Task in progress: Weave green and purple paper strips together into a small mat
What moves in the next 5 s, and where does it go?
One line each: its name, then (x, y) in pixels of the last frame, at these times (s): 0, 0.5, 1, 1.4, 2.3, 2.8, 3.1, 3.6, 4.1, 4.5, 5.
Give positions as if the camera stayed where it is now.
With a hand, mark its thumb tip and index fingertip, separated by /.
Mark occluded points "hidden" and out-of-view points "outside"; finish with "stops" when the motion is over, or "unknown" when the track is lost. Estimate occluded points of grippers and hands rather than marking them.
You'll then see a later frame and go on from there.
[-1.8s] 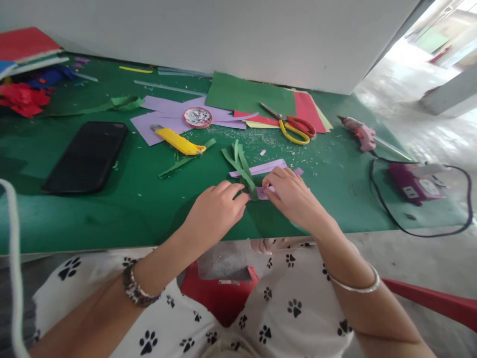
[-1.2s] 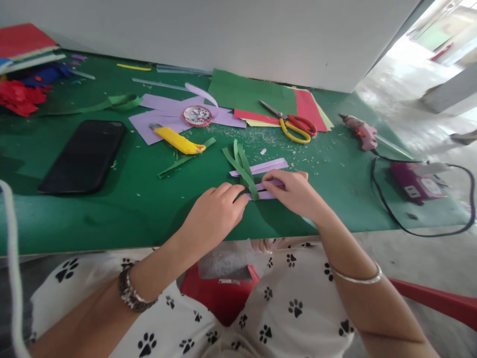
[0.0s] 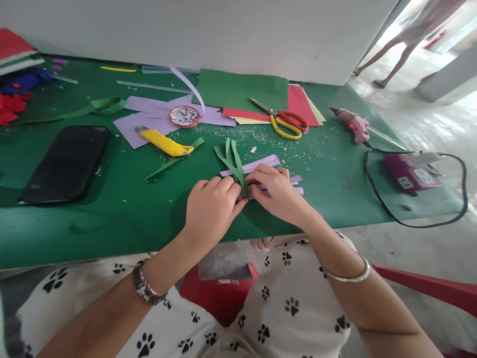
green paper strip: (240, 171) (240, 169) (240, 170) (243, 169) (244, 171) (244, 167) (242, 161) (240, 166) (239, 168) stops
purple paper strip: (265, 186) (288, 183) stops
left hand: (241, 197)/(235, 199) (236, 200)/(236, 199) (238, 213)/(243, 198) (238, 214)/(243, 201) (238, 215)/(243, 201) (238, 215)/(243, 201) (239, 214)/(243, 201) (238, 215)/(244, 201) (237, 214)/(243, 201) (236, 213)/(248, 196) (236, 213)/(245, 200)
right hand: (253, 184)/(246, 189) (245, 182)/(245, 184) (243, 181)/(244, 180) (245, 175)/(247, 175) (242, 159)/(245, 165) (242, 148)/(242, 151) (245, 144)/(235, 138) (248, 161)/(245, 145) (246, 182)/(240, 167) (243, 181)/(243, 165) (240, 184)/(241, 161)

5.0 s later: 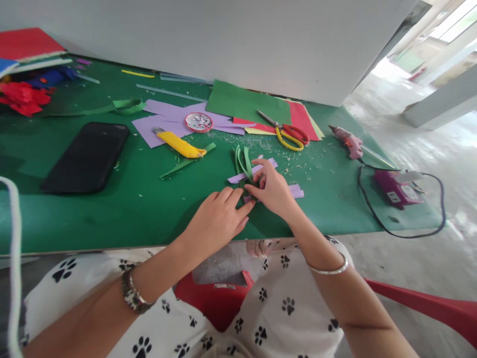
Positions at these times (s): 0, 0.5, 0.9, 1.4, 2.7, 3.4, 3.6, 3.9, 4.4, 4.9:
left hand: (243, 214)/(252, 202) (244, 215)/(251, 204) (243, 215)/(250, 203) (243, 214)/(250, 204) (244, 215)/(246, 200) (243, 214)/(242, 203) (242, 214)/(245, 201) (257, 232)/(258, 206) (260, 237)/(257, 206) (261, 240)/(255, 206)
right hand: (247, 188)/(249, 167) (251, 180)/(253, 168) (254, 181)/(253, 168) (248, 180)/(252, 168) (254, 183)/(252, 166) (257, 189)/(250, 173) (263, 181)/(255, 170) (265, 174)/(250, 166) (256, 174)/(246, 169) (262, 172)/(257, 176)

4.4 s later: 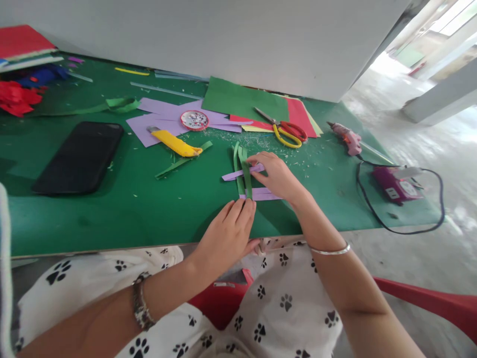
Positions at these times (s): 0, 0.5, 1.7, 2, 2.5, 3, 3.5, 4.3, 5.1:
purple paper strip: (253, 169) (255, 171) (260, 182) (259, 179) (259, 179) (260, 180) (259, 179) (263, 180) (265, 186)
left hand: (258, 236)/(254, 205) (259, 239)/(253, 204) (257, 236)/(254, 204) (257, 236)/(253, 204) (250, 219)/(252, 207) (244, 193)/(245, 179) (236, 175)/(238, 174) (247, 199)/(239, 169) unknown
right hand: (254, 172)/(243, 167) (259, 169)/(254, 174) (261, 182)/(257, 183) (265, 179)/(259, 184) (257, 178)/(251, 176) (258, 180)/(254, 180) (261, 179)/(256, 180) (260, 175)/(250, 181) (265, 181)/(255, 187)

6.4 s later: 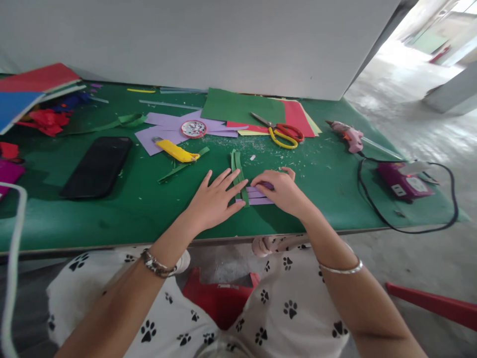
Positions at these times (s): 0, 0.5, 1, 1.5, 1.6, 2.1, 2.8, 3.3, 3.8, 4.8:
purple paper strip: (261, 187) (261, 187) (261, 188) (260, 188) (285, 186) stops
right hand: (259, 184)/(251, 190) (260, 185)/(252, 189) (260, 186)/(252, 189) (260, 185)/(251, 188) (258, 184)/(247, 181) (246, 197)/(239, 179) (235, 216)/(239, 180) stops

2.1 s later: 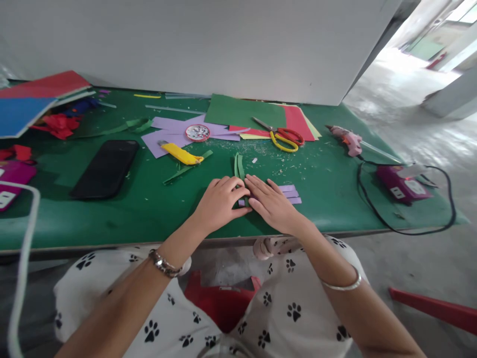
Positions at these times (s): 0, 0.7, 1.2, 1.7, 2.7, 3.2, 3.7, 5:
green paper strip: (188, 168) (188, 168) (188, 168) (188, 168) (188, 168) (188, 168) (188, 168) (212, 153)
left hand: (249, 207)/(247, 197) (248, 205)/(244, 198) (244, 211)/(248, 206) (242, 234)/(251, 207) (239, 235)/(247, 198) (238, 235)/(247, 204) (240, 240)/(249, 203) (239, 240)/(248, 204)
right hand: (248, 199)/(241, 181) (238, 217)/(241, 182) (237, 219)/(242, 182) (238, 217)/(241, 183) (238, 218)/(241, 183) (238, 218)/(240, 184) (240, 215)/(239, 185) (227, 147)/(225, 149)

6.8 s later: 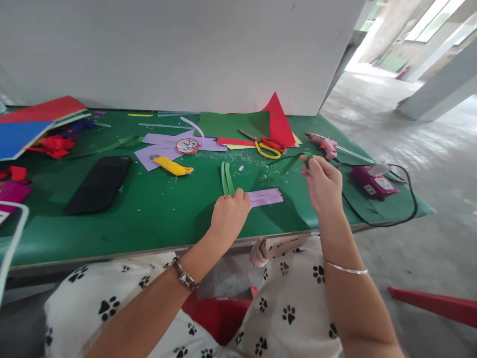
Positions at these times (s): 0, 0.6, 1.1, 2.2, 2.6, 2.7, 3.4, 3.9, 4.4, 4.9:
green paper strip: (293, 160) (298, 181) (291, 177) (278, 176) (278, 176) (278, 176) (285, 169) hidden hidden hidden
purple paper strip: (262, 198) (262, 198) (262, 198) (263, 194) (256, 197) (246, 193) stops
left hand: (247, 206)/(242, 203) (242, 203)/(244, 199) (246, 202)/(243, 198) (242, 200)/(243, 200) (241, 209)/(237, 186) (242, 208)/(237, 183) (245, 202)/(243, 182) (230, 222)/(226, 195) stops
right hand: (309, 160)/(302, 163) (296, 190)/(294, 196) (295, 190)/(290, 196) (284, 194)/(279, 200) (282, 191)/(282, 200) (284, 190)/(281, 200) (289, 177)/(282, 181) unknown

